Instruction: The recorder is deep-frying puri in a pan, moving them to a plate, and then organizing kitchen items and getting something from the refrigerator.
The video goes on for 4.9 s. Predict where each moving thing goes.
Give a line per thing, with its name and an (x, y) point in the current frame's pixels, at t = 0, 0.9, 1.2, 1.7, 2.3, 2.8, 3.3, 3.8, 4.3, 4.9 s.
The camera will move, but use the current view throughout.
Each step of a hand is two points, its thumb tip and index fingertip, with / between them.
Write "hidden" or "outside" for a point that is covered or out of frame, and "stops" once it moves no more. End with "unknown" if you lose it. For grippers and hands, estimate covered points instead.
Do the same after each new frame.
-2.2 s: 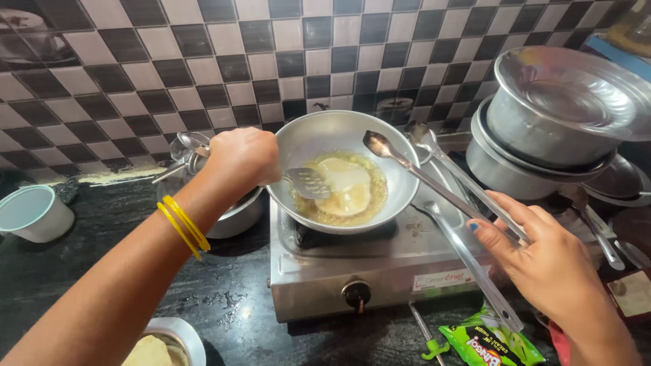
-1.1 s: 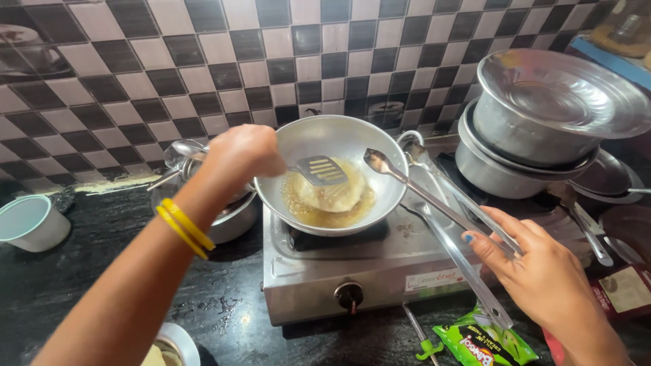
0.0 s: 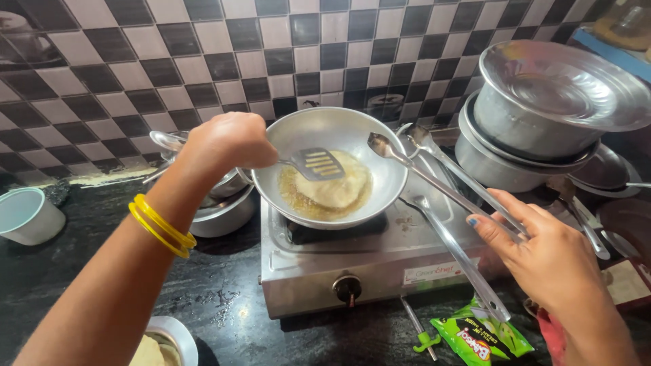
slotted steel spatula: (287, 162) (284, 160) (278, 161) (285, 155) (291, 147) (295, 148) (298, 149) (288, 148) (301, 156) (305, 160)
steel tongs: (450, 185) (461, 188) (467, 191) (473, 194) (484, 189) (469, 197) (461, 198) (471, 197) (430, 197) (425, 194)
fried puri: (333, 181) (365, 172) stops
left hand: (257, 157)/(252, 149) (250, 169)/(244, 161) (236, 178)/(242, 164) (248, 175)/(263, 161) (257, 165)/(269, 149) (258, 166)/(271, 151) (264, 168)/(274, 156) (250, 167)/(262, 151) (268, 173)/(274, 161) (274, 178)/(274, 171)
right hand: (478, 226)/(495, 194) (486, 226)/(506, 195) (495, 233)/(511, 195) (499, 236)/(518, 201) (503, 218)/(515, 167) (494, 233)/(507, 184) (485, 233)/(488, 182) (501, 234)/(508, 186) (475, 218)/(444, 174) (462, 225)/(434, 179)

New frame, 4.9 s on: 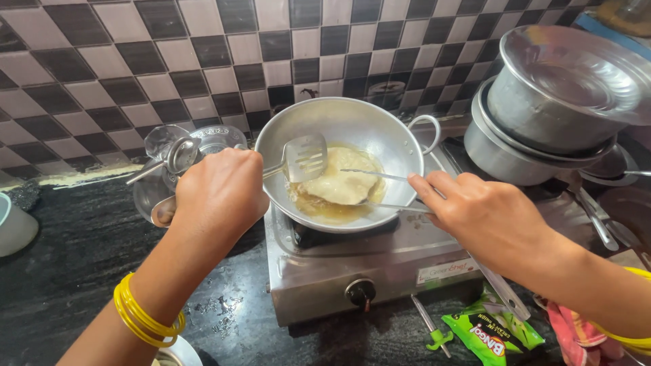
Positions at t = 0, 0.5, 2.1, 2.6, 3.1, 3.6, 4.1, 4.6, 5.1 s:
slotted steel spatula: (275, 170) (266, 150) (289, 142) (266, 127) (187, 194) (256, 202) (289, 200) (287, 204) (293, 193)
steel tongs: (402, 193) (412, 178) (458, 187) (442, 216) (425, 249) (464, 204) (441, 199) (448, 199) (460, 195)
fried puri: (340, 177) (343, 167) (365, 188) stops
left hand: (243, 193)/(242, 185) (236, 173)/(240, 163) (253, 165)/(254, 154) (431, 230)/(423, 212) (165, 231)/(167, 227) (218, 251)/(219, 223) (258, 233)/(261, 214) (259, 236)/(258, 227) (261, 221)/(261, 216)
right hand: (442, 221)/(410, 177) (431, 197)/(421, 165) (462, 202)/(494, 178) unknown

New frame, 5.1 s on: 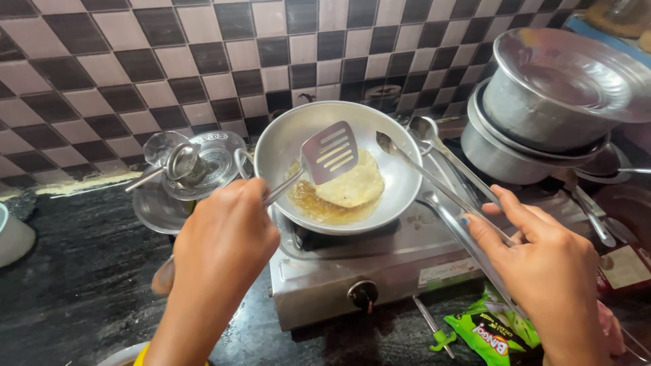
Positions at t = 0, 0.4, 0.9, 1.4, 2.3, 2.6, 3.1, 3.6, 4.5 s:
slotted steel spatula: (289, 182) (298, 151) (275, 157) (274, 171) (312, 160) (286, 161) (272, 166) (264, 154) (269, 142)
steel tongs: (455, 188) (458, 185) (459, 194) (457, 195) (462, 197) (464, 203) (480, 206) (460, 183) (399, 182)
fried puri: (351, 180) (351, 180) (330, 177) (337, 173) (343, 174) (344, 165) (344, 165) (344, 165) (332, 160)
left hand: (256, 209)/(257, 204) (278, 169)/(273, 164) (254, 171)/(250, 163) (249, 180)/(244, 173) (288, 174)/(285, 172) (262, 175)/(261, 170) (238, 181)/(240, 176) (230, 176)/(234, 173) (248, 164)/(244, 152)
right hand: (473, 224)/(497, 189) (478, 225)/(500, 192) (479, 230)/(502, 195) (477, 230)/(501, 193) (481, 236)/(503, 202) (485, 242)/(508, 207) (501, 247)/(525, 212) (489, 216)/(493, 164) (422, 204)/(414, 173)

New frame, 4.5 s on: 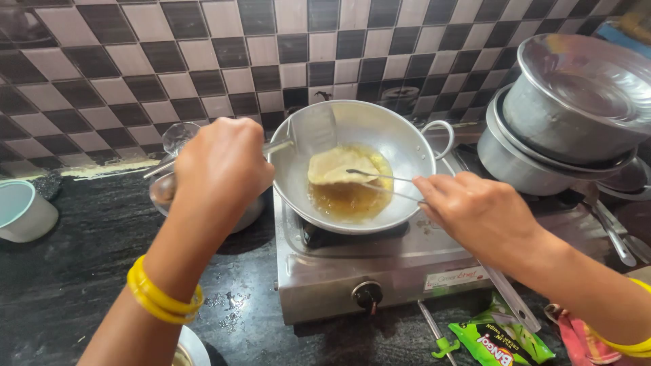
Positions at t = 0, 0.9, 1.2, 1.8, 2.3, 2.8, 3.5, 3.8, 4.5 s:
slotted steel spatula: (277, 146) (276, 125) (291, 128) (279, 139) (276, 154) (277, 145) (287, 135) (285, 140) (284, 157)
steel tongs: (405, 188) (442, 151) (440, 153) (457, 146) (404, 182) (401, 170) (446, 171) (434, 165) (403, 182)
fried puri: (341, 167) (366, 154) (366, 157) (344, 154) (344, 154) (344, 157) (369, 170) (359, 169) (337, 178)
left hand: (255, 168)/(251, 155) (238, 145)/(241, 142) (255, 150)/(253, 147) (245, 159)/(243, 157) (251, 169)/(249, 163) (253, 167)/(251, 159) (256, 154)/(254, 151) (256, 157)/(256, 152) (257, 170)/(257, 164)
right hand: (427, 210)/(419, 179) (473, 148)/(473, 161) (460, 148)/(469, 160) (474, 172)/(480, 130) (425, 202)/(406, 165) (412, 184)/(412, 163) (471, 169)/(477, 184) (464, 170)/(483, 168) (430, 205)/(409, 167)

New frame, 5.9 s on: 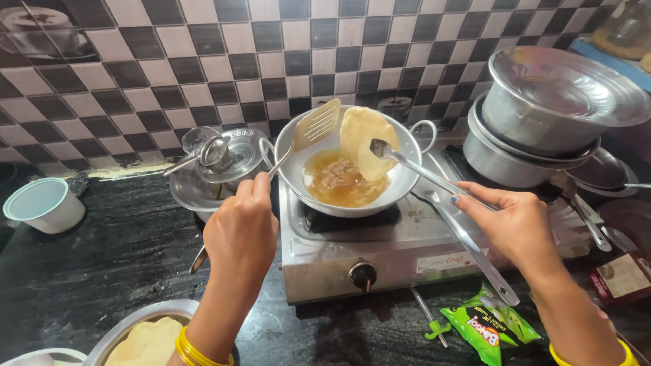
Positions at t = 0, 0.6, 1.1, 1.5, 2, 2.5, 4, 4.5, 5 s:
slotted steel spatula: (280, 163) (282, 160) (281, 162) (281, 162) (281, 162) (280, 152) (294, 347) (340, 355) (353, 352)
steel tongs: (435, 179) (440, 175) (441, 175) (440, 176) (440, 178) (440, 174) (414, 163) stops
fried puri: (367, 141) (376, 133) (376, 134) (374, 134) (377, 134) (378, 130) (346, 130) stops
left hand: (260, 208)/(261, 191) (263, 204)/(264, 182) (260, 204)/(262, 186) (258, 203)/(261, 185) (258, 203)/(261, 185) (258, 198)/(260, 172) (240, 355)/(245, 345) (315, 365)/(319, 360) (328, 365)/(331, 355)
right hand: (459, 201)/(465, 185) (463, 200)/(470, 182) (463, 203)/(471, 184) (461, 204)/(470, 183) (462, 205)/(471, 185) (463, 202)/(471, 184) (439, 187)/(446, 165) (434, 190)/(442, 167) (437, 192)/(446, 171)

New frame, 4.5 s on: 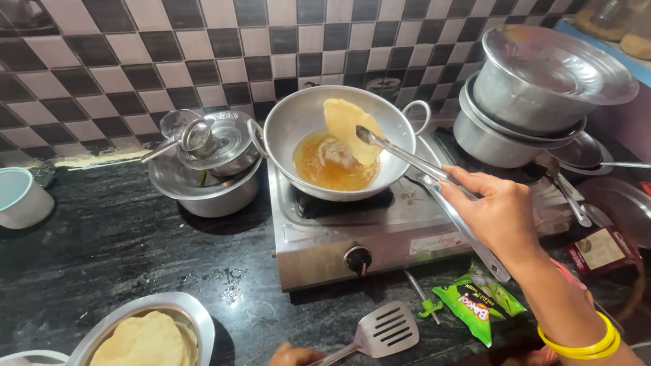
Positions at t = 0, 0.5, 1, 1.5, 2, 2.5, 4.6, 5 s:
slotted steel spatula: (342, 353) (355, 350) (356, 352) outside outside outside hidden hidden
steel tongs: (419, 164) (422, 166) (416, 164) (339, 196) (254, 333) (303, 285) (250, 301) (250, 301)
fried puri: (352, 130) (353, 130) (346, 138) (147, 251) outside outside stops
left hand: (316, 362)/(319, 358) (329, 363)/(333, 352) outside/(331, 343) outside outside outside unknown
right hand: (441, 189)/(449, 166) (444, 191)/(453, 169) (442, 189)/(452, 169) (375, 229)/(376, 201) (287, 348)/(268, 331) (337, 317)/(319, 270) outside/(77, 358) outside

